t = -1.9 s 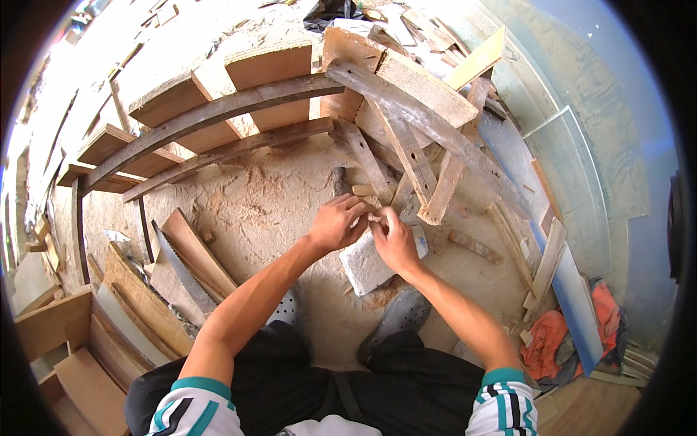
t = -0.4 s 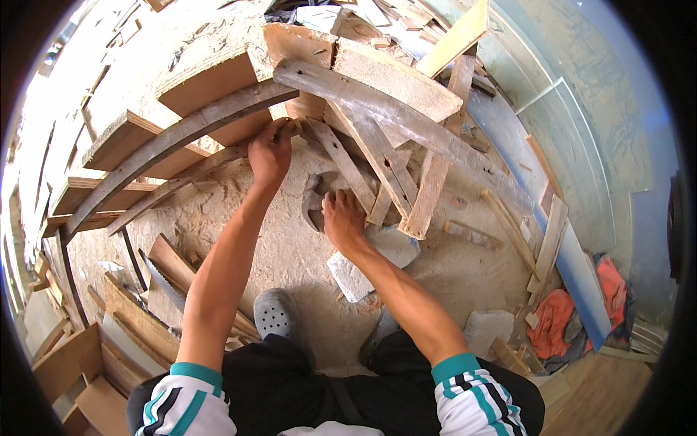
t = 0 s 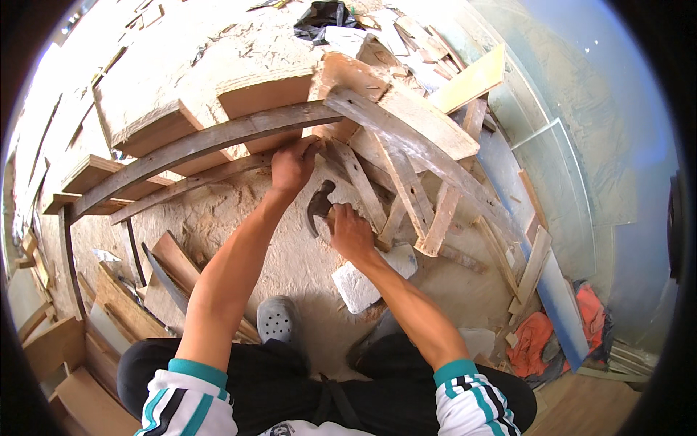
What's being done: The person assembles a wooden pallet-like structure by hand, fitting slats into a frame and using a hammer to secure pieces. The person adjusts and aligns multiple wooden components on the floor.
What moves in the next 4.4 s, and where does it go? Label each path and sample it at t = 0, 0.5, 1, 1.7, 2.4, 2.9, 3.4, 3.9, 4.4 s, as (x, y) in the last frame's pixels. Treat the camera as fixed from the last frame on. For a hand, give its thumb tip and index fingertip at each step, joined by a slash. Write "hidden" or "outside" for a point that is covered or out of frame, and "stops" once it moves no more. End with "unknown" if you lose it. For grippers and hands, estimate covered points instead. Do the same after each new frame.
claw hammer with wooden handle: (322, 206) (332, 234) (339, 251) (347, 174) (349, 217) (333, 216) (296, 224) (298, 224) (304, 214)
left hand: (315, 144)/(315, 138) (320, 144)/(319, 139) (318, 143)/(317, 139) (319, 152)/(320, 141) (316, 145)/(315, 141) (313, 144)/(310, 140) (305, 142)/(299, 141) (312, 142)/(304, 141) (311, 145)/(308, 143)
right hand: (328, 222)/(338, 208) (334, 240)/(339, 223) (338, 261)/(353, 251) (335, 178)/(351, 172) (334, 222)/(346, 221) (328, 229)/(339, 228) (297, 235)/(304, 224) (301, 237)/(307, 224) (311, 231)/(314, 227)

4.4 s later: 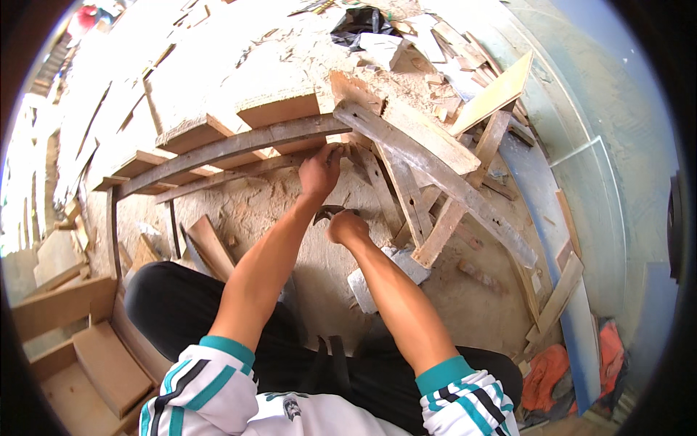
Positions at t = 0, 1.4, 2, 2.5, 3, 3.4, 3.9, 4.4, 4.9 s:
claw hammer with wooden handle: (331, 214) (348, 226) (388, 211) (389, 201) (391, 206) (373, 179) (379, 182) (384, 188) (356, 176)
left hand: (340, 151)/(338, 148) (348, 153)/(345, 148) (350, 159)/(350, 150) (352, 162)/(350, 150) (352, 159)/(352, 150) (351, 163)/(352, 151) (354, 165)/(354, 152) (352, 157)/(353, 150) (356, 166)/(354, 151)
right hand: (337, 230)/(341, 226) (334, 236)/(351, 245) (375, 219)/(389, 234) (374, 210)/(386, 216) (375, 214)/(387, 224) (359, 184)/(379, 177) (362, 187)/(376, 194) (366, 193)/(380, 200) (341, 179)/(357, 167)

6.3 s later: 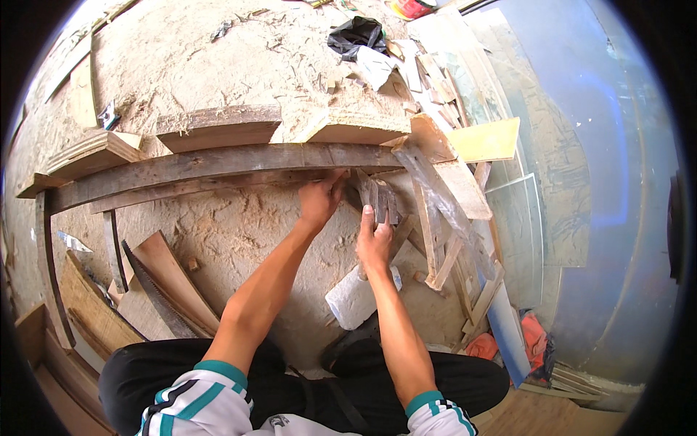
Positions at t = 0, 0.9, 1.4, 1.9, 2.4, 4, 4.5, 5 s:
claw hammer with wooden handle: (377, 205) (361, 197) (369, 200) (369, 202) (374, 205) (373, 212) (373, 201) (369, 200)
left hand: (344, 181)/(346, 171) (342, 186)/(343, 173) (345, 188)/(342, 172) (304, 204)/(298, 181) (314, 167)/(309, 167) (346, 220)/(330, 204) (336, 170)/(333, 169) (336, 176)/(334, 171)
right hand: (367, 207)/(381, 197) (346, 204)/(355, 189) (356, 203)/(366, 187) (361, 204)/(365, 202) (361, 207)/(367, 202) (363, 215)/(371, 203) (361, 203)/(373, 192) (353, 200)/(364, 187)

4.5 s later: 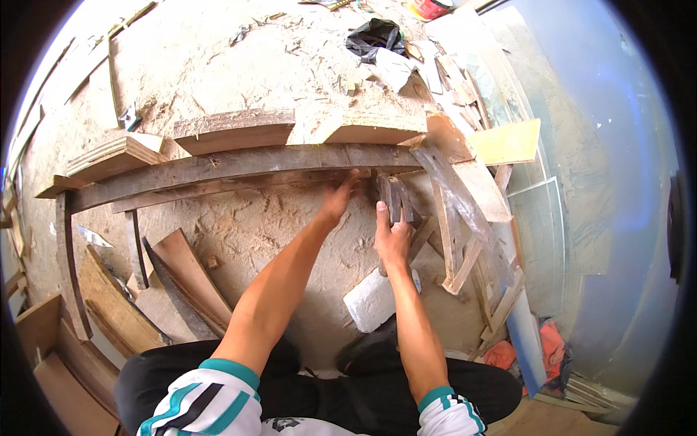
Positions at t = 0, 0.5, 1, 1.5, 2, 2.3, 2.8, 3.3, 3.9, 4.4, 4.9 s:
claw hammer with wooden handle: (393, 203) (388, 201) (386, 207) (394, 199) (382, 204) (379, 193) (379, 196) (379, 209) (388, 212) (381, 201) (390, 214)
slatted wooden frame: (229, 166) (241, 174) (238, 174) (239, 172) (238, 172) (235, 170) (237, 169) (235, 178) (230, 165) (227, 166) (234, 169)
right hand: (381, 204)/(394, 193) (372, 201)/(384, 188) (366, 208)/(374, 201) (378, 200)/(392, 187) (365, 206)/(371, 199) (367, 200)/(374, 192) (365, 211)/(374, 204) (368, 220)/(377, 216) (368, 223)/(378, 219) (368, 209)/(376, 205) (368, 216)/(375, 213)

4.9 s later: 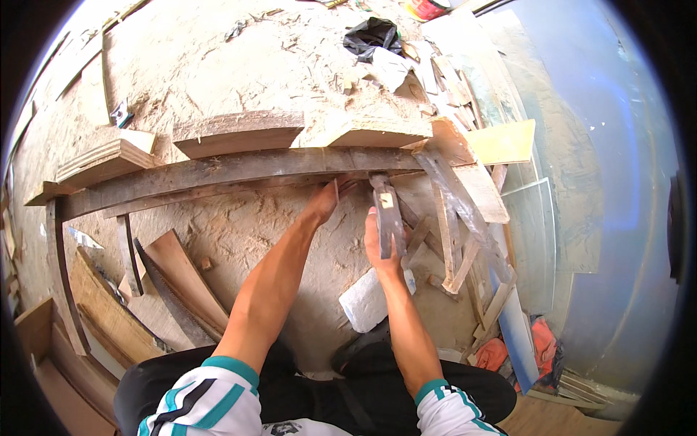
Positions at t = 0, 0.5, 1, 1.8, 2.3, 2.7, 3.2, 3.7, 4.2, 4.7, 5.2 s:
claw hammer with wooden handle: (387, 216) (404, 232) (393, 225) (386, 220) (383, 198) (386, 212) (379, 201) (383, 210) (378, 187) (387, 225) (398, 209)
slatted wooden frame: (229, 169) (234, 172) (230, 173) (229, 176) (235, 169) (234, 180) (228, 180) (231, 186) (224, 175) (231, 186) (232, 187)
right hand: (364, 218)/(372, 215) (379, 219)/(386, 219) (378, 218)/(382, 218) (376, 215)/(377, 218) (373, 215)/(376, 213) (375, 211)/(379, 214) (370, 215)/(373, 219) (366, 214)/(372, 209) (371, 207)/(376, 202) (368, 210)/(374, 207) (379, 207)/(383, 205)

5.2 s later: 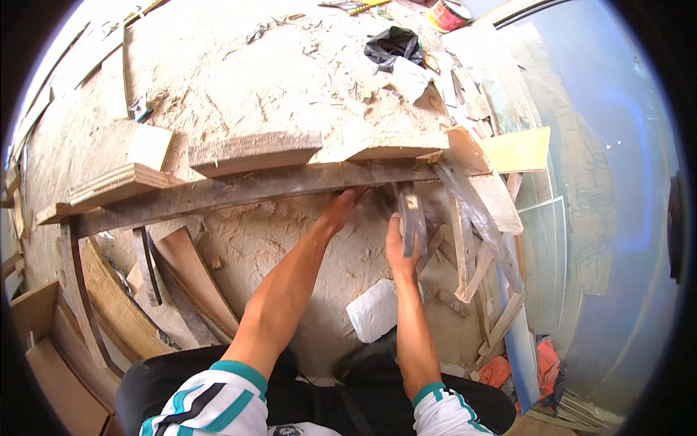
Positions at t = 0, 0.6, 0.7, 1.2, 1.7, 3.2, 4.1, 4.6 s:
claw hammer with wooden handle: (411, 219) (392, 203) (396, 212) (395, 198) (395, 196) (398, 202) (407, 200) (391, 193)
slatted wooden frame: (245, 189) (244, 187) (244, 189) (246, 188) (251, 183) (249, 179) (246, 182) (232, 177)
left hand: (355, 188)/(359, 176) (355, 187)/(360, 175) (356, 189)/(363, 177) (353, 190)/(358, 174) (354, 188)/(362, 174) (351, 187)/(360, 177) (351, 183)/(360, 174) (348, 175)/(357, 171)
right hand: (391, 216)/(395, 214) (382, 216)/(388, 213) (381, 220)/(388, 213) (384, 208)/(392, 201) (389, 208)/(394, 203) (391, 214)/(398, 213) (390, 204)/(398, 207) (383, 203)/(389, 203)

